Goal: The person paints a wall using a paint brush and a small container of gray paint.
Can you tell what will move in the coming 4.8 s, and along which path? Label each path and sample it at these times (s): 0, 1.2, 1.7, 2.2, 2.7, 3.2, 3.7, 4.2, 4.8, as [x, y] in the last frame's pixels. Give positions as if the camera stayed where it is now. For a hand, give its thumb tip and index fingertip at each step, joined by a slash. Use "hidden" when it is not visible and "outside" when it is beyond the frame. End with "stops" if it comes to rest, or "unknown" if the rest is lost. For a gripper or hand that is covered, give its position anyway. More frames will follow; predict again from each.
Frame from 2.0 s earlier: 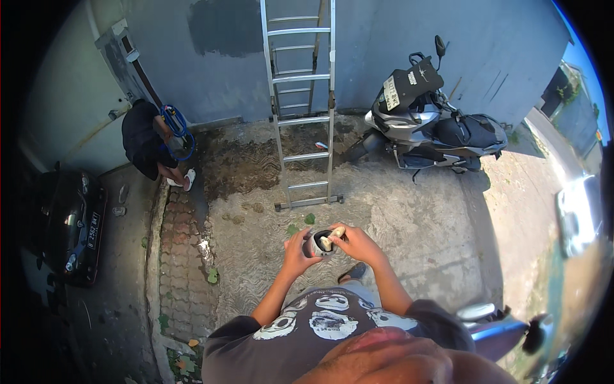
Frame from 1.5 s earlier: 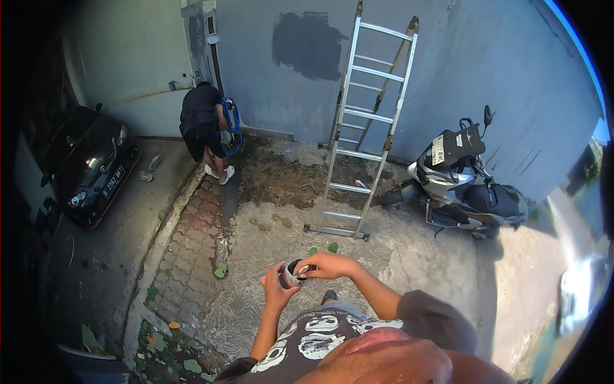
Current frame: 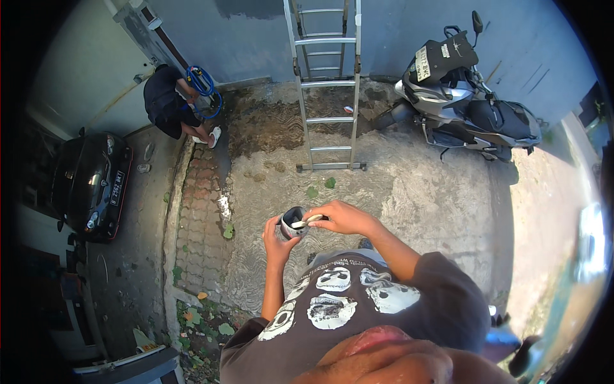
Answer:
small container of gray paint: [293, 223] [262, 144] [229, 120] [227, 96] [234, 69] [243, 47] [260, 31] [270, 33] [264, 30]
paint brush with pale wooden handle: [305, 222] [273, 124] [235, 100] [234, 73] [244, 45] [260, 26] [274, 22] [278, 18] [289, 0]
left hand: [300, 238]/[281, 217] [265, 162]/[251, 139] [233, 135]/[220, 116] [227, 108]/[220, 92] [233, 78]/[229, 65] [240, 55]/[239, 43] [258, 38]/[257, 27] [265, 40]/[265, 28] [261, 36]/[261, 26]
right hand: [312, 227]/[306, 220] [279, 124]/[284, 122] [243, 96]/[247, 95] [238, 72]/[240, 71] [250, 43]/[252, 43] [269, 18]/[269, 24] [288, 14]/[285, 20] [286, 15]/[283, 19] outside/[295, 2]

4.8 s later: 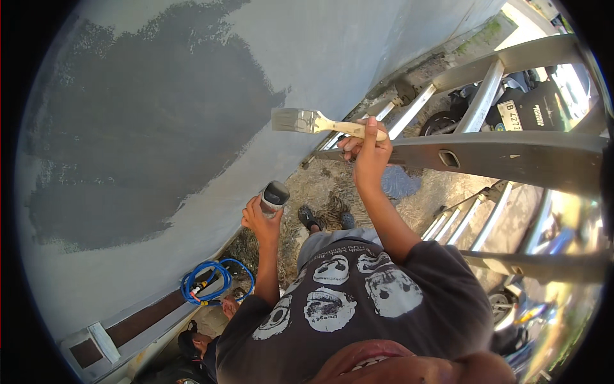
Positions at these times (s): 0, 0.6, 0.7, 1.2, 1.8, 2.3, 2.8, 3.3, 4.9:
small container of gray paint: [274, 198] [261, 194] [260, 188] [266, 178] [266, 180] [268, 176] [276, 174] [271, 181] [271, 186]
paint brush with pale wooden handle: [326, 124] [375, 60] [382, 51] [381, 49] [366, 63] [407, 0] [361, 66] [351, 35] [342, 81]
left hand: [281, 211]/[261, 195] [263, 208]/[250, 186] [263, 203]/[250, 180] [268, 195]/[256, 169] [270, 195]/[255, 172] [272, 191]/[258, 168] [279, 189]/[267, 164] [275, 196]/[261, 172] [274, 202]/[261, 177]
right hand: [373, 119]/[357, 124] [398, 74]/[389, 78] [402, 61]/[394, 66] [401, 64]/[390, 64] [380, 66]/[376, 69] [418, 4]/[410, 5] [374, 63]/[371, 70] [373, 39]/[367, 41] [356, 73]/[354, 80]

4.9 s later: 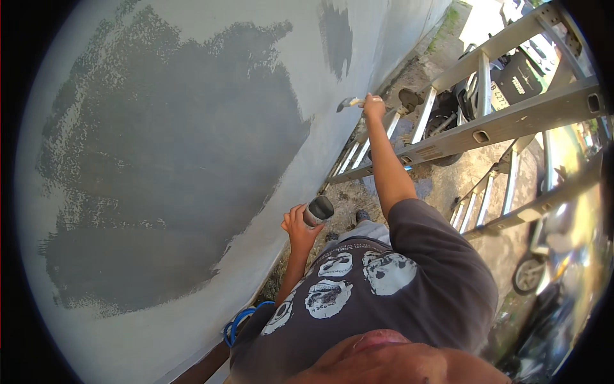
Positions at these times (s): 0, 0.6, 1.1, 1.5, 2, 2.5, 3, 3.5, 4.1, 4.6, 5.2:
small container of gray paint: [318, 211] [318, 213] [318, 212] [320, 211] [326, 211] [350, 208] [366, 214] [369, 211] [353, 211] [349, 208] [340, 208]
paint brush with pale wooden handle: [356, 102] [345, 41] [377, 20] [354, 109] [376, 6] [376, 63] [374, 63] [370, 48] [338, 92] [374, 24] [331, 92]
left hand: [322, 226]/[307, 204] [322, 228]/[307, 207] [323, 227]/[308, 205] [323, 225]/[309, 203] [331, 227]/[314, 204] [357, 222]/[336, 205] [375, 228]/[353, 212] [375, 226]/[356, 208] [361, 228]/[341, 210] [356, 224]/[337, 206] [348, 224]/[328, 206]
right hand: [367, 93]/[366, 99] [373, 45]/[366, 48] [393, 17]/[386, 21] [369, 103]/[366, 108] [413, 27]/[400, 29] [402, 61]/[398, 70] [403, 64]/[395, 71] [403, 61]/[384, 56] [360, 93]/[348, 92] [378, 19]/[360, 17] [343, 87]/[334, 89]

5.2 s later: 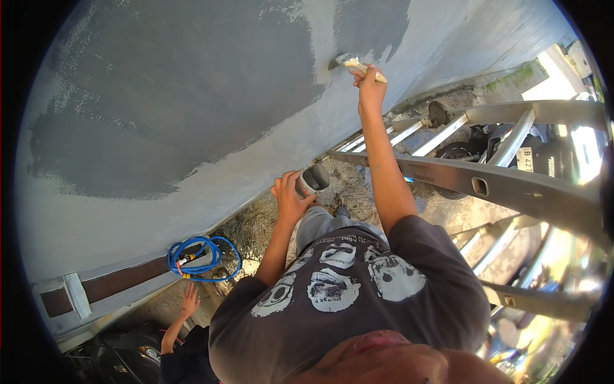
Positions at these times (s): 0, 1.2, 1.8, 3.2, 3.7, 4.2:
small container of gray paint: [313, 180] [318, 172] [306, 157] [304, 161] stops
paint brush with pale wooden handle: [356, 66] [348, 71] [374, 38] [332, 158] [332, 160] [340, 163]
left hand: [314, 200]/[302, 174] [319, 190]/[307, 162] [310, 176]/[293, 150] [305, 181]/[289, 154] stops
right hand: [371, 66]/[361, 65] [371, 81]/[360, 77] [424, 48]/[397, 39] [339, 166]/[337, 156] [342, 172]/[336, 157] [351, 168]/[352, 163]

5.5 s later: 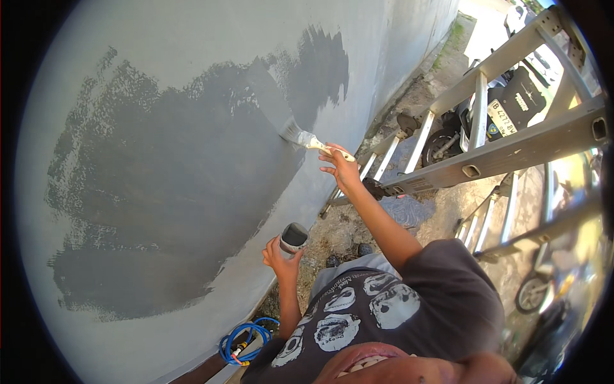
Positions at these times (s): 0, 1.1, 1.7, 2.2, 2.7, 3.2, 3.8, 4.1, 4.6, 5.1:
small container of gray paint: [293, 239] [306, 240] [317, 227] [314, 237] [309, 245] [290, 253] [297, 246] [298, 251] [298, 252] [297, 247]
paint brush with pale wooden handle: [314, 143] [326, 154] [337, 108] [335, 75] [320, 93] [319, 144] [344, 73] [319, 185] [345, 67] [301, 157]
left hand: [303, 252]/[280, 237] [309, 253]/[298, 231] [320, 240]/[307, 218] [319, 250]/[305, 230] [317, 255]/[300, 239] [301, 262]/[281, 246] [305, 258]/[287, 240] [305, 262]/[287, 244] [307, 263]/[289, 245] [304, 259]/[287, 240]
right hand: [333, 149]/[326, 144] [333, 151]/[329, 153] [356, 105]/[344, 112] [361, 86]/[351, 84] [343, 89]/[336, 91] [341, 147]/[335, 147] [314, 37]/[293, 34] [331, 183]/[328, 184] [307, 39]/[294, 36] [315, 153]/[311, 154]

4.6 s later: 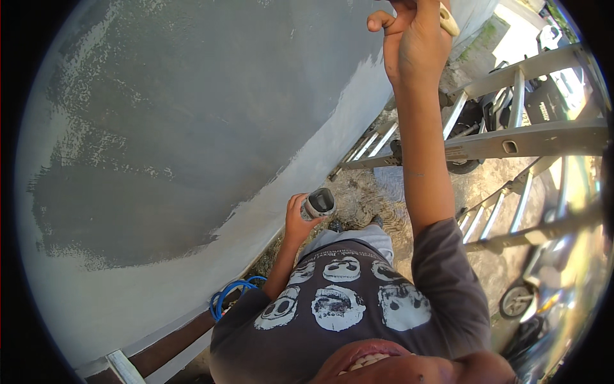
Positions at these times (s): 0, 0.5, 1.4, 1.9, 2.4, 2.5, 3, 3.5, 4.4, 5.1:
small container of gray paint: [318, 204] [317, 199] [320, 197] [322, 200] [324, 197] [327, 196] [334, 190] [307, 210] [370, 175] [437, 209]
paint brush with pale wooden handle: [444, 17] [344, 102] [372, 67] [341, 78] [344, 80] [351, 104] [386, 103] [348, 152] [429, 199] [490, 256]
left hand: [324, 218]/[309, 195] [322, 213]/[307, 190] [326, 211]/[312, 188] [328, 214]/[314, 191] [330, 212]/[319, 187] [331, 211]/[320, 186] [334, 207]/[329, 180] [312, 224]/[300, 200] [364, 191]/[370, 166] [429, 222]/[442, 201]
right hand: outside [361, 100]/[355, 101] [399, 84]/[390, 81] [380, 88]/[368, 86] [383, 88]/[371, 87] [384, 113]/[372, 111] [407, 120]/[398, 116] [356, 150]/[351, 150] [445, 194]/[431, 198] [505, 260]/[492, 258]

